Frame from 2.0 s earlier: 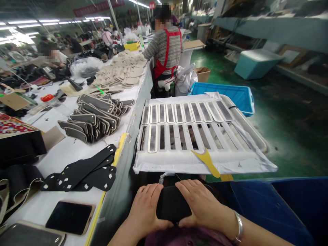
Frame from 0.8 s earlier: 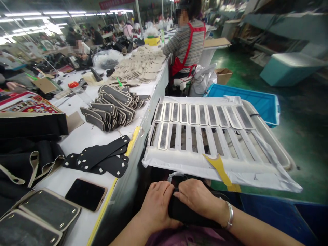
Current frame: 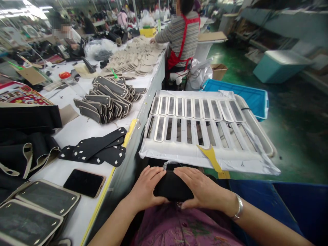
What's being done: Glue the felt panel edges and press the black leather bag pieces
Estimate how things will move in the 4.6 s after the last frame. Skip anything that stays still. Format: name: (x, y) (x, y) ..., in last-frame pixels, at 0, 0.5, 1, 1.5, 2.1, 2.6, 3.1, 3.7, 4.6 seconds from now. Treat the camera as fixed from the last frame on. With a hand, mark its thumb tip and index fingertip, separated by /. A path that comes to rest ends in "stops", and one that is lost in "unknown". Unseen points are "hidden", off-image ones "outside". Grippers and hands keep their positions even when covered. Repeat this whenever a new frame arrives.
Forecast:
left hand: (165, 201)/(167, 172) (167, 202)/(168, 174) (168, 201)/(168, 174) (162, 196)/(168, 175) (168, 200)/(172, 182) (169, 204)/(175, 196) (169, 196)/(168, 186) (150, 182)/(145, 179) (153, 182)/(146, 189)
right hand: (180, 202)/(174, 173) (179, 188)/(175, 173) (181, 203)/(175, 175) (181, 199)/(176, 175) (181, 202)/(174, 176) (183, 204)/(177, 178) (183, 197)/(176, 175) (181, 200)/(174, 171) (175, 199)/(170, 174)

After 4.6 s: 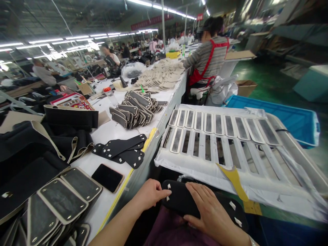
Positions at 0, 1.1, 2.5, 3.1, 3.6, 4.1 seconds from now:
black leather bag piece with grey beige-edged reverse: (189, 199) (196, 190) (212, 204) (220, 207) (228, 213) (203, 207)
left hand: (169, 191)/(161, 197) (187, 189)/(189, 191) (194, 219)/(194, 207) (201, 239)/(195, 206) (200, 240)/(194, 206) (186, 209)/(181, 184)

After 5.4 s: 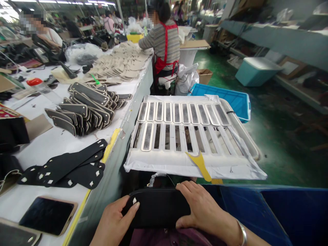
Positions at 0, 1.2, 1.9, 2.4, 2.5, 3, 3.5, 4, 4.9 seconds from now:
black leather bag piece with grey beige-edged reverse: (163, 207) (165, 208) (162, 205) (161, 204) (161, 204) (158, 207) (160, 206) (160, 205) (156, 208)
left hand: (138, 203)/(135, 211) (138, 203)/(133, 214) (136, 200)/(131, 213) (131, 200)/(123, 217) (132, 200)/(123, 216) (131, 200)/(122, 214) (137, 200)/(128, 216) (132, 200)/(125, 214) (129, 203)/(123, 216)
right hand: (178, 229)/(176, 190) (178, 205)/(177, 192) (170, 207)/(175, 192) (172, 204)/(175, 191) (172, 204)/(175, 191) (166, 214)/(162, 185) (168, 226)/(161, 191) (168, 228)/(161, 191) (161, 226)/(154, 193)

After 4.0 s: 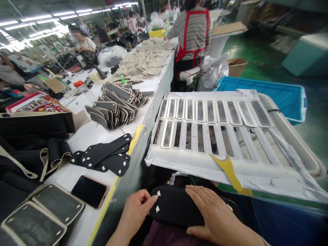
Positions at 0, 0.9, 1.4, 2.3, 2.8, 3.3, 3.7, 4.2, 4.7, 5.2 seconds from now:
black leather bag piece with grey beige-edged reverse: (184, 206) (181, 208) (179, 204) (175, 207) (174, 204) (172, 204) (173, 205) (173, 206) (171, 207) (165, 201)
left hand: (157, 195)/(150, 207) (154, 197)/(148, 208) (154, 197)/(148, 206) (152, 202)/(146, 207) (152, 199)/(148, 196) (152, 194)/(147, 196) (152, 198)/(148, 197) (155, 209)/(155, 190) (150, 194)/(157, 188) (150, 191)/(159, 186)
right hand: (194, 232)/(185, 192) (185, 227)/(178, 192) (188, 224)/(177, 191) (185, 221)/(176, 191) (173, 221)/(168, 187) (167, 218)/(166, 188) (163, 218)/(159, 188) (166, 222)/(160, 190) (167, 220)/(159, 191) (167, 218)/(153, 197)

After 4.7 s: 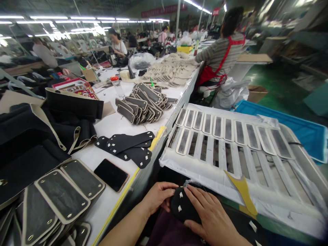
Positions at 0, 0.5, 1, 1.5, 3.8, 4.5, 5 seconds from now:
black leather bag piece with grey beige-edged reverse: (195, 208) (187, 199) (184, 201) (185, 204) (212, 231) stops
left hand: (177, 191)/(179, 188) (177, 188)/(182, 186) (175, 187)/(181, 186) (173, 194)/(180, 185) (192, 188)/(189, 173) (161, 172)/(165, 167) (169, 174)/(174, 167)
right hand: (189, 220)/(184, 190) (188, 218)/(179, 195) (186, 219)/(177, 195) (184, 224)/(177, 194) (212, 195)/(213, 181) (179, 180)/(182, 168) (163, 181)/(163, 176)

